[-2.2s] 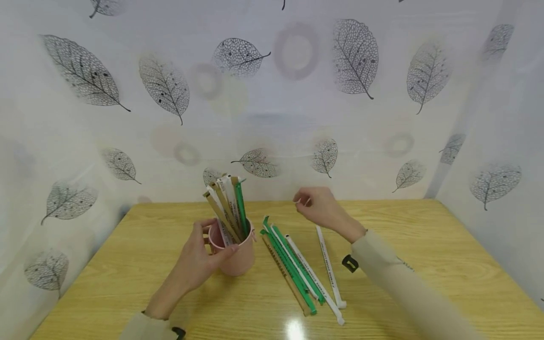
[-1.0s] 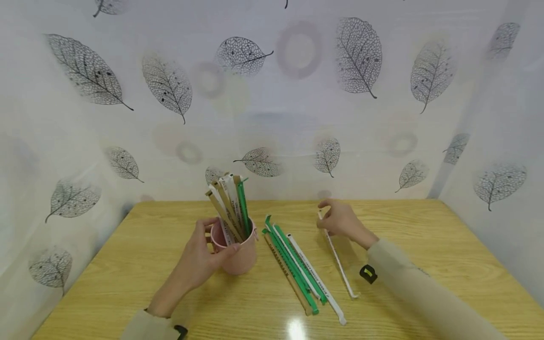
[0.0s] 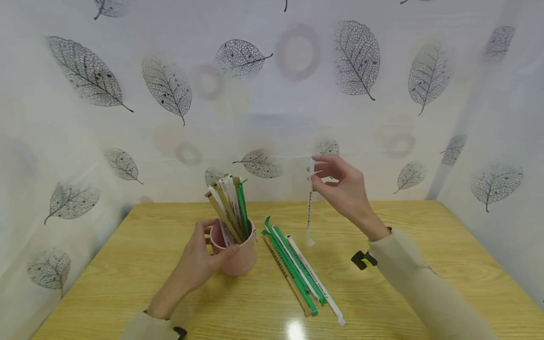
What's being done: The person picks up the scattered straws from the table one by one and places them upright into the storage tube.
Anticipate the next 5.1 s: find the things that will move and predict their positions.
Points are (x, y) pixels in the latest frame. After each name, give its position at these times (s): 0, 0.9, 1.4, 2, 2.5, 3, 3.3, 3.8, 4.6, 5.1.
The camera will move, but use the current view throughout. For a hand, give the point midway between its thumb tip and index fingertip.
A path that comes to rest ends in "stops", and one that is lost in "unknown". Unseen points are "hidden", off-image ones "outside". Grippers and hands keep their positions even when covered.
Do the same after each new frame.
white paper-wrapped straw: (310, 207) (259, 185) (249, 202) (248, 210) stops
white paper-wrapped straw: (316, 280) (316, 280) (316, 280) (316, 280) (316, 280) (316, 280) (316, 280) (316, 279) (316, 260) (313, 230)
right hand: (312, 169) (266, 156) (249, 172) (247, 195) (246, 198) (254, 192) (274, 214) (289, 240) (298, 220) (308, 192)

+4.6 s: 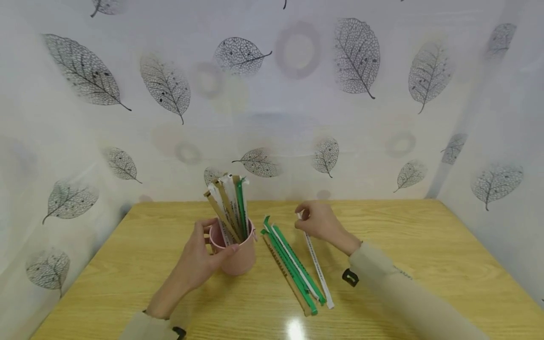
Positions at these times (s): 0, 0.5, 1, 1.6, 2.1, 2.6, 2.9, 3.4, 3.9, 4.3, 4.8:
white paper-wrapped straw: (315, 260) (312, 229) (299, 201) (268, 185) (251, 202) (247, 208) (247, 211) (247, 211) (248, 206) stops
green paper-wrapped straw: (300, 265) (300, 265) (300, 265) (300, 265) (300, 265) (300, 265) (300, 265) (300, 265) (300, 265) (300, 265) (293, 257)
right hand: (297, 219) (307, 191) (303, 170) (278, 153) (251, 170) (242, 192) (242, 204) (242, 205) (252, 197) (269, 204) (274, 224)

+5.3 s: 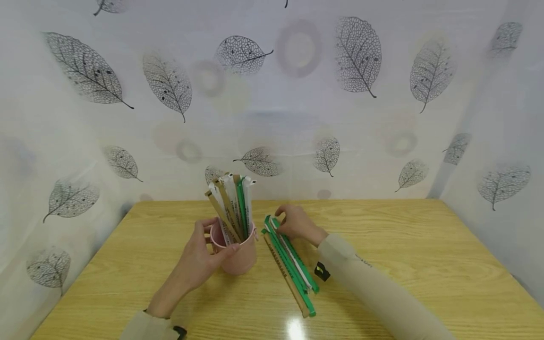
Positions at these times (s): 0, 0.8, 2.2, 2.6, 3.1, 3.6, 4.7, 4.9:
green paper-wrapped straw: (297, 256) (296, 227) (259, 186) (251, 199) (249, 207) (249, 211) (248, 206) (248, 206)
right hand: (276, 225) (285, 191) (258, 158) (248, 175) (244, 194) (244, 203) (278, 230) (292, 255)

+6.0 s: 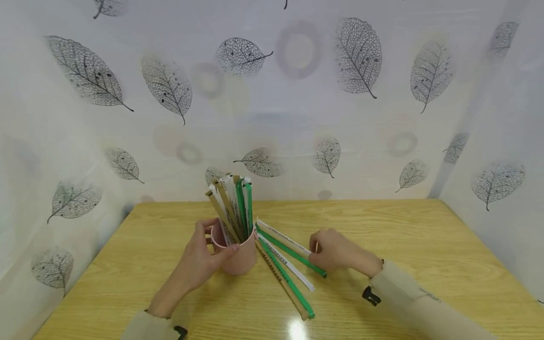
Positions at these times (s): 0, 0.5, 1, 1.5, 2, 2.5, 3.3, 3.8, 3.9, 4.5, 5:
white paper-wrapped straw: (288, 241) (305, 219) (328, 218) (315, 202) (279, 180) (254, 188) (247, 204) stops
right hand: (311, 258) (321, 216) (329, 187) (318, 175) (281, 152) (255, 155) (243, 182) (243, 199) (242, 201) (245, 201) (280, 228)

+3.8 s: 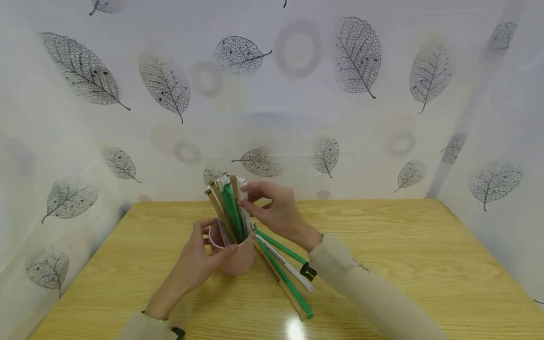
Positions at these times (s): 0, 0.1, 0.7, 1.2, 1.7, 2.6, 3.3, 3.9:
green paper-wrapped straw: (290, 252) (290, 252) (290, 252) (290, 252) (290, 252) (303, 225) (317, 210) (277, 185)
right hand: (241, 199) (240, 201) (243, 201) (279, 228) (317, 273) (330, 225) (323, 184) (285, 155)

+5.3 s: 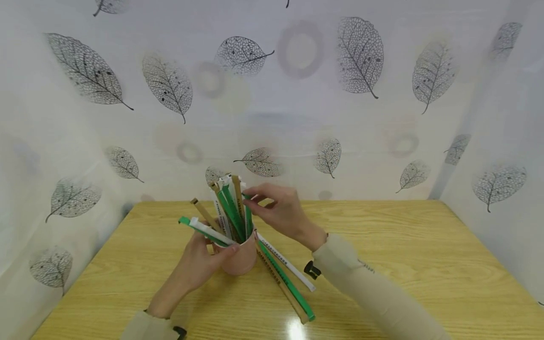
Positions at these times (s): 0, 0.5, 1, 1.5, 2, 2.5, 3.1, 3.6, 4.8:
white paper-wrapped straw: (287, 263) (287, 263) (287, 263) (287, 263) (288, 262) (293, 247) (317, 218) (318, 220) (264, 190)
right hand: (245, 201) (246, 202) (260, 203) (298, 271) (307, 276) (321, 256) (330, 213) (322, 192) (270, 154)

